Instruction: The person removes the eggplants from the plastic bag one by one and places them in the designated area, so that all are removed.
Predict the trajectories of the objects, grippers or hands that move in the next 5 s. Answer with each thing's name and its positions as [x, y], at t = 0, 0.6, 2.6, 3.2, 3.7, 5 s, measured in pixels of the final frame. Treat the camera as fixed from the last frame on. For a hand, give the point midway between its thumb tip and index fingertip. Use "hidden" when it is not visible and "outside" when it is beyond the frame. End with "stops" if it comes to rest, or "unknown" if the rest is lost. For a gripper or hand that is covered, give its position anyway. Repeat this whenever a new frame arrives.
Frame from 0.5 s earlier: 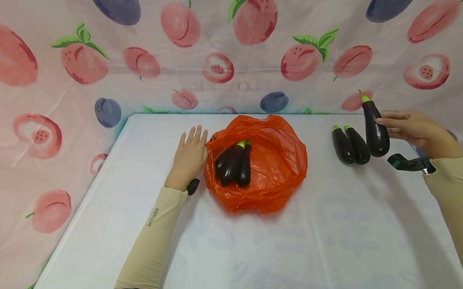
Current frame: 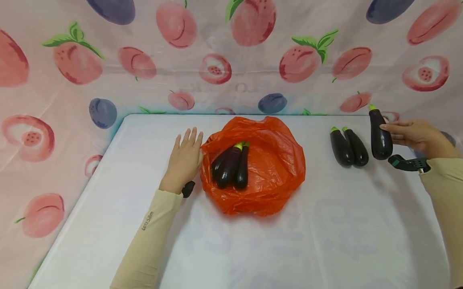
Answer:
dark purple eggplant: hidden [381, 143] [370, 147] stops

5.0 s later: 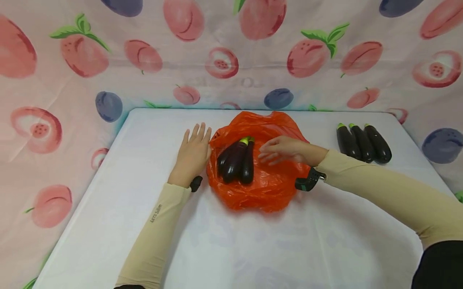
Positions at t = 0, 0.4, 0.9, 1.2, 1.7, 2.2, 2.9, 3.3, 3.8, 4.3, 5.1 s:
dark purple eggplant: [247, 163] [247, 163] [247, 163] [247, 165] [247, 165] [248, 163] [249, 161] [257, 160] [267, 155] [284, 155] [327, 136]
right hand: [261, 151] [254, 156] [249, 158] stops

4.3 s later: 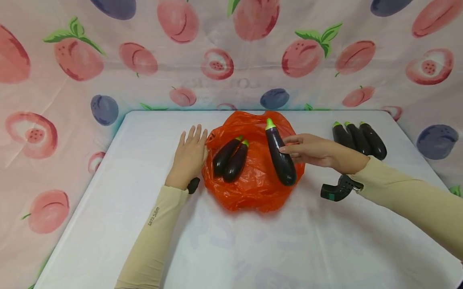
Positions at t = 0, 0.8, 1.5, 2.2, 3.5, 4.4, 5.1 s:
dark purple eggplant: [280, 155] [321, 135] [323, 132] [318, 135] [314, 138] [308, 138] [308, 138]
right hand: [281, 145] [322, 126] [320, 125] [320, 129] [318, 132] [322, 126] [314, 121]

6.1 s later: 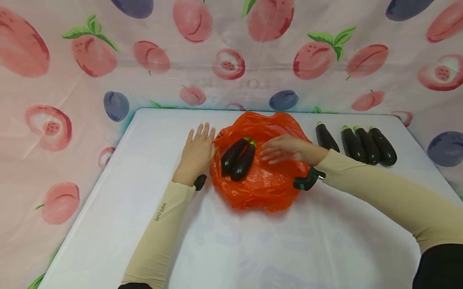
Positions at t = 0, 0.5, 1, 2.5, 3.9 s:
dark purple eggplant: [244, 162] [244, 162] [238, 162] [237, 161] [285, 151]
right hand: [265, 147] [256, 152] [251, 151] [242, 151] [286, 140]

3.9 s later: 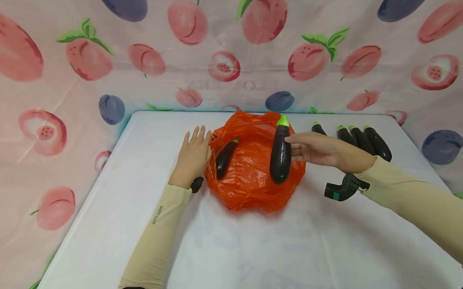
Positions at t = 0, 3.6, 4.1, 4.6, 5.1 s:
dark purple eggplant: [281, 152] [403, 150] stops
right hand: [282, 141] [400, 142] unknown

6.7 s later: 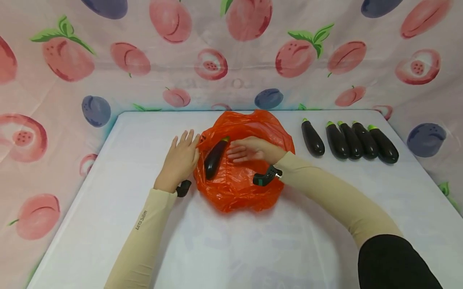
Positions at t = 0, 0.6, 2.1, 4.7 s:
right hand: [232, 144] [227, 147] [218, 154] unknown

